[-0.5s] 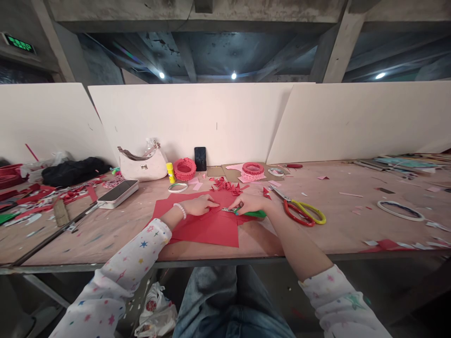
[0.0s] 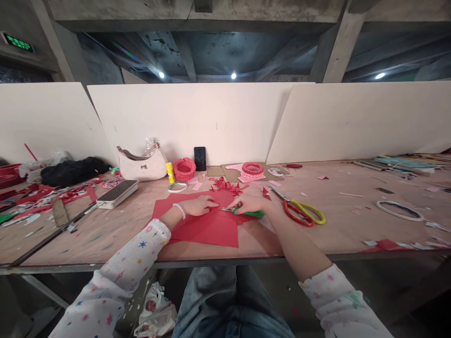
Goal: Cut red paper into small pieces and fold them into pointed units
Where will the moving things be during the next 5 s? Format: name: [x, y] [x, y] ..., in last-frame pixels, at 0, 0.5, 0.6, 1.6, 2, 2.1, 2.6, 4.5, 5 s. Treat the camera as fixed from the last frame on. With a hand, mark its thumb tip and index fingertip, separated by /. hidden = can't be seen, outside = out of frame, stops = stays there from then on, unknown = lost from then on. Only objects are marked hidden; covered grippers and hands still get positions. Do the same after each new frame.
green utility knife: [247, 212] [247, 211] [245, 211] [239, 207] [241, 209] [242, 210] [244, 213] [233, 205] [234, 203]

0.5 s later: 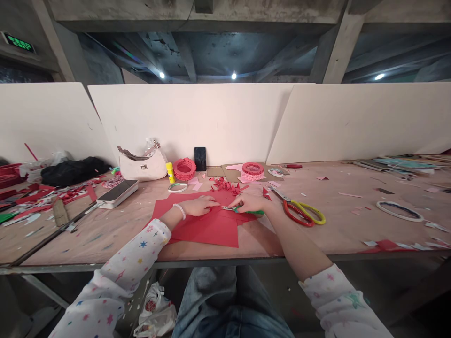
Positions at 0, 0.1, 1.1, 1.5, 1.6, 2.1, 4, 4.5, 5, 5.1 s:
green utility knife: [247, 211] [245, 211] [239, 208] [241, 209] [242, 210] [244, 213] [233, 206] [234, 203] [258, 208] [258, 208]
right hand: [240, 210]/[227, 209] [239, 210]/[226, 209] [239, 208]/[226, 207] [238, 210]/[225, 208] [238, 210]/[225, 209] [237, 211]/[223, 211] [233, 209]/[221, 205] [236, 207]/[225, 205] [223, 214]/[216, 207] [223, 212]/[216, 209]

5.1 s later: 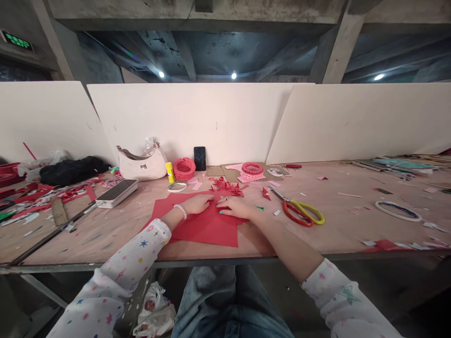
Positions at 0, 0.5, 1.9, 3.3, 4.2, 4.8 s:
left hand: [212, 202]/[218, 201] [210, 200]/[217, 201] [224, 197]/[224, 204] [221, 197]/[221, 202] stops
right hand: [222, 212]/[216, 209] [220, 213]/[215, 207] [224, 194]/[220, 192] [223, 198]/[221, 200] [222, 199]/[222, 201] [223, 195]/[221, 197]

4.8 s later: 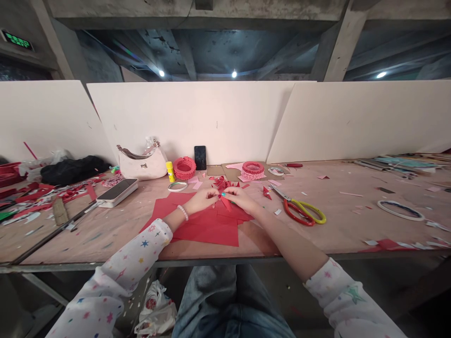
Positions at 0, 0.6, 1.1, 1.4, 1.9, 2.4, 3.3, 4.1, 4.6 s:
left hand: [221, 197]/[219, 203] [220, 197]/[219, 201] [220, 197]/[219, 201] [220, 198]/[220, 203] [219, 197]/[218, 202] [220, 199]/[217, 206] [216, 190]/[211, 198] [220, 196]/[216, 202] [216, 191]/[218, 194]

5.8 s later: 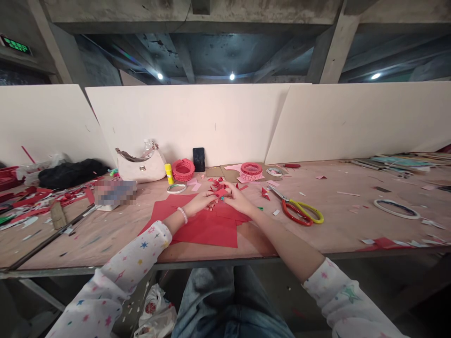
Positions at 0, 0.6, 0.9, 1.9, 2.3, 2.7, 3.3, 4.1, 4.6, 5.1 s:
right hand: [224, 198]/[219, 186] [225, 197]/[221, 197] [225, 200]/[221, 200] [229, 197]/[223, 198] [225, 197]/[220, 196] [224, 197]/[222, 194] [224, 196]/[223, 196] [224, 197]/[223, 196] [223, 197]/[223, 196] [223, 197]/[225, 199]

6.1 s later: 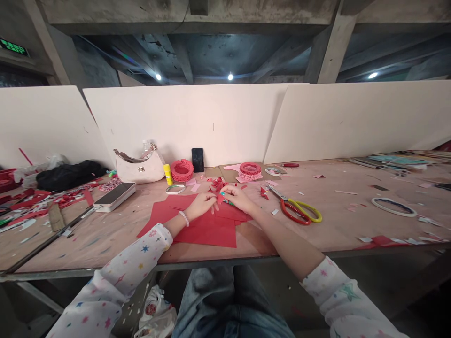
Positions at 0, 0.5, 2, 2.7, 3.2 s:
right hand: [222, 195]/[220, 195] [223, 198]/[222, 198] stops

